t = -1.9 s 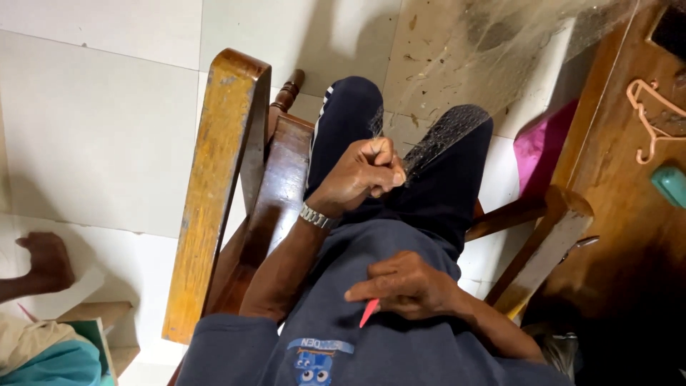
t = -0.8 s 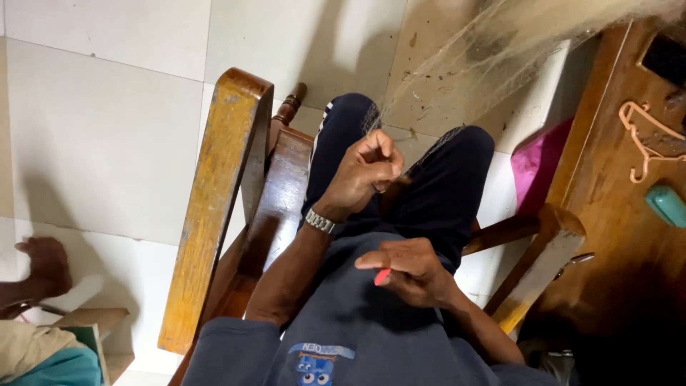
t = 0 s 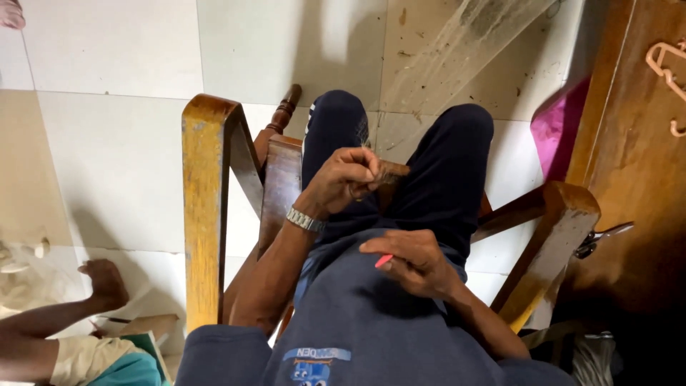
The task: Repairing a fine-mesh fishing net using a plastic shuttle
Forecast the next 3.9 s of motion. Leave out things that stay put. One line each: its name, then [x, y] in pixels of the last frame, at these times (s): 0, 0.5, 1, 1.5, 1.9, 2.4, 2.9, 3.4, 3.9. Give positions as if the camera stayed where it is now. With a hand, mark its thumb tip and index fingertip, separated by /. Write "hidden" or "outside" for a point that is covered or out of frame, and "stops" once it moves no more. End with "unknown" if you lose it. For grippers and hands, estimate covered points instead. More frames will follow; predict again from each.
pink plastic netting shuttle: [385, 259] [414, 233] [369, 193] [341, 238] [369, 224] [328, 215] [453, 264] [383, 271] [410, 230]
fine-mesh fishing net: [450, 64] [406, 57] [419, 66] [435, 67] [445, 59] [453, 58] [443, 61] [427, 63] [416, 66]
small ring-handled snips with yellow band: hidden hidden [335, 194] [328, 194] [329, 199] [317, 170] [310, 170] [309, 177] [300, 171]
left hand: [373, 176]/[376, 170] [345, 158]/[327, 149] [347, 164]/[332, 151] [351, 158]/[340, 144] [319, 145]/[351, 138] [327, 191]/[353, 150] [359, 163]/[351, 154] [362, 177]/[348, 166] [351, 169]/[338, 163]
right hand: [380, 261]/[362, 246] [401, 235]/[384, 219] [349, 189]/[356, 178] [321, 225]/[343, 240] [345, 210]/[337, 206] [342, 203]/[327, 177] [425, 253]/[411, 225] [386, 270]/[379, 261] [418, 246]/[407, 232]

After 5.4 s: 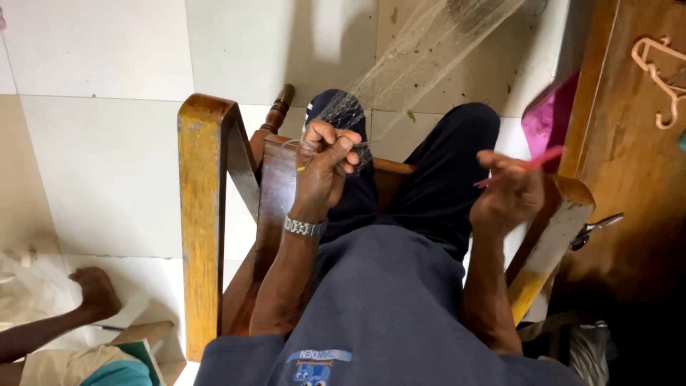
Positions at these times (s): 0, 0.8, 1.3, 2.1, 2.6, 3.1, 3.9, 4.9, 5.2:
pink plastic netting shuttle: [525, 166] [608, 165] [434, 127] [452, 191] [448, 191] [440, 194] [433, 181] [370, 180] [359, 195]
fine-mesh fishing net: [418, 64] [426, 25] [439, 21] [486, 64] [461, 84] [466, 89] [441, 86] [401, 91] [407, 92]
small ring-handled snips with yellow band: [297, 154] [289, 153] [295, 152] [342, 157] [334, 159] [333, 155] [332, 191] [306, 193] [311, 191]
left hand: [348, 140]/[332, 143] [346, 146]/[331, 143] [348, 146]/[337, 138] [392, 164]/[380, 153] [384, 165]/[373, 154] [388, 169]/[379, 158] [375, 193]/[366, 182] [347, 199]/[341, 181] [351, 199]/[348, 181]
right hand: [514, 165]/[499, 174] [581, 154]/[592, 139] [397, 130]/[395, 137] [415, 185]/[414, 195] [410, 185]/[409, 196] [403, 190]/[405, 202] [444, 193]/[437, 181] [406, 163]/[381, 164] [387, 178]/[361, 177]

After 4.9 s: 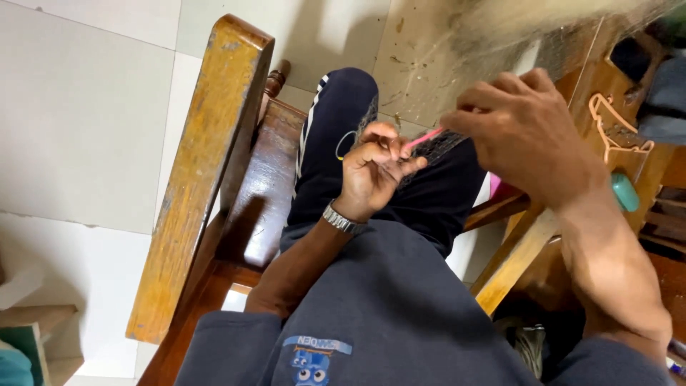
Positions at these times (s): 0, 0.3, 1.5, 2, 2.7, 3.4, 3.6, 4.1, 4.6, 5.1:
pink plastic netting shuttle: [427, 137] [412, 151] [301, 373] [252, 364] [174, 285] [168, 288] [164, 288] [168, 297] [168, 309] [203, 306]
fine-mesh fishing net: [482, 54] [486, 56] [480, 63] [473, 65] [482, 57] [478, 53] [478, 52] [479, 50] [471, 54] [495, 67]
small ring-handled snips with yellow band: [347, 145] [352, 144] [350, 144] [345, 149] [343, 148] [335, 145] [332, 144] [331, 140] [335, 144] [358, 134]
left hand: [390, 158]/[391, 137] [392, 159]/[397, 139] [396, 149]/[392, 136] [397, 158]/[389, 145] [398, 156]/[385, 137] [391, 148]/[372, 137] [389, 146]/[370, 137] [387, 143]/[371, 137] [390, 157]/[373, 147] [406, 149]/[394, 142]
right hand: [471, 124]/[443, 122] [445, 138]/[420, 133] [317, 364]/[300, 359] [277, 351]/[263, 347] [197, 276]/[174, 279] [195, 280]/[172, 284] [190, 279]/[167, 284] [195, 296]/[181, 290] [198, 304]/[184, 301] [229, 301]/[217, 299]

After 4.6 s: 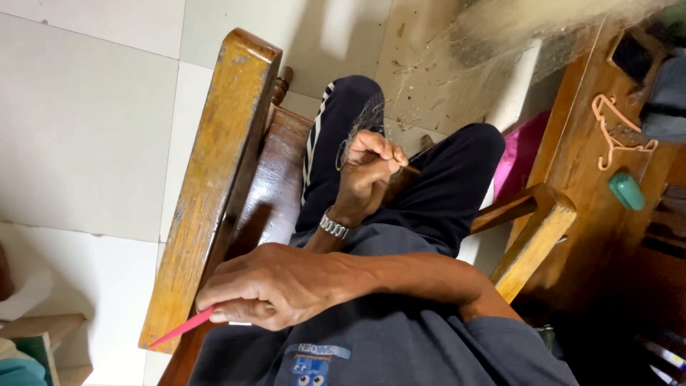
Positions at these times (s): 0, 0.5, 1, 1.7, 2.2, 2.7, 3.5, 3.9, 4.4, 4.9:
pink plastic netting shuttle: [188, 325] [221, 321] [248, 337] [263, 341] [286, 325] [269, 333] [241, 345] [257, 323] [264, 342] [253, 351]
fine-mesh fishing net: [477, 64] [501, 76] [512, 88] [521, 94] [527, 101] [525, 94] [498, 88] [494, 88] [488, 97] [492, 100]
small ring-handled snips with yellow band: [343, 154] [365, 144] [383, 144] [404, 154] [407, 168] [405, 164] [372, 149] [372, 146] [373, 148] [377, 150]
left hand: [398, 166]/[381, 157] [413, 157]/[401, 151] [420, 168]/[419, 151] [430, 177]/[430, 164] [430, 184]/[430, 171] [429, 184]/[431, 185] [395, 167]/[404, 161] [392, 160]/[404, 156] [397, 164]/[407, 165] [410, 176]/[410, 167]
right hand: [216, 319]/[202, 316] [247, 316]/[234, 313] [281, 328]/[260, 322] [294, 327]/[275, 320] [306, 325]/[290, 319] [327, 303]/[288, 312] [272, 331]/[268, 323] [286, 311]/[275, 304] [289, 326]/[281, 323] [273, 344]/[257, 342]

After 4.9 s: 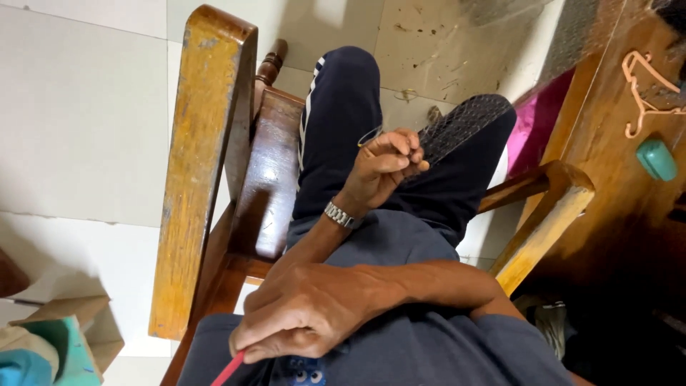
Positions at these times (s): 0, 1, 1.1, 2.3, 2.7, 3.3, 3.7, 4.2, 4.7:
pink plastic netting shuttle: [229, 369] [257, 361] [257, 360] [297, 284] [307, 295] [334, 335] [365, 306] [344, 270] [462, 234]
fine-mesh fishing net: [498, 75] [519, 87] [520, 87] [493, 67] [499, 74] [508, 80] [487, 65] [486, 60] [518, 88]
small ring-handled snips with yellow band: [370, 136] [414, 155] [411, 149] [364, 121] [367, 120] [374, 125] [353, 118] [351, 124] [405, 150]
left hand: [407, 164]/[406, 155] [430, 145]/[455, 163] [434, 148]/[449, 158] [403, 132]/[398, 134] [407, 151]/[403, 139] [409, 169]/[399, 153] [389, 151]/[380, 133] [392, 146]/[379, 132] [430, 168]/[431, 149]
right hand: [251, 361]/[235, 358] [271, 365]/[252, 358] [272, 365]/[253, 358] [310, 281]/[302, 281] [318, 295]/[314, 292] [353, 335]/[333, 326] [372, 309]/[360, 307] [349, 278]/[338, 266] [433, 243]/[429, 233]

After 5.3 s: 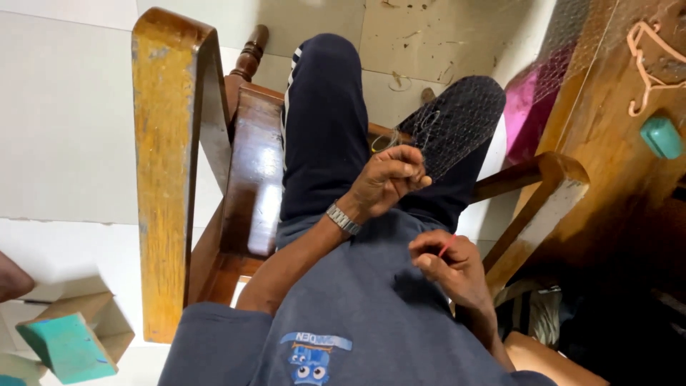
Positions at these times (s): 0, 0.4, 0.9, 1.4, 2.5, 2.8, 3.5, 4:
pink plastic netting shuttle: [444, 251] [464, 227] [454, 216] [398, 246] [333, 258] [459, 174] [421, 176] [419, 174]
fine-mesh fishing net: [498, 86] [494, 82] [490, 81] [479, 84] [482, 93] [482, 88] [483, 87] [490, 87]
small ring-handled snips with yellow band: [382, 144] [372, 140] [365, 137] [351, 135] [356, 148] [361, 146] stops
left hand: [414, 170]/[421, 157] [410, 163]/[411, 158] [394, 160]/[393, 157] [378, 148]/[384, 150] [398, 169]/[394, 164] stops
right hand: [415, 255]/[411, 247] [436, 233]/[432, 222] [438, 217]/[436, 208] [384, 233]/[376, 227] [338, 244]/[332, 236] [450, 193]/[450, 176] [437, 185]/[436, 175] [435, 183]/[435, 175]

